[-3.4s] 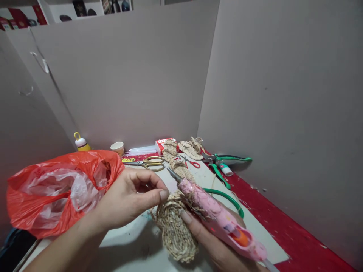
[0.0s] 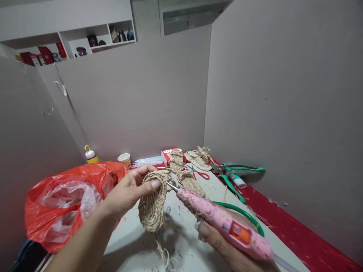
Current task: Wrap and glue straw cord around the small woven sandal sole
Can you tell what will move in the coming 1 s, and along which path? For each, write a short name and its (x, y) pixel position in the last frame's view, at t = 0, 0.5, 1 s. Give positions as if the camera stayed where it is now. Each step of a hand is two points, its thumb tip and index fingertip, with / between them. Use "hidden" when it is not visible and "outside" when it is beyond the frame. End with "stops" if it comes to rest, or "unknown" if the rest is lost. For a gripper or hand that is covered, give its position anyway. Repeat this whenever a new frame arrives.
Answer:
left hand: (160, 183)/(157, 179) (158, 180)/(156, 178) (156, 177)/(156, 177)

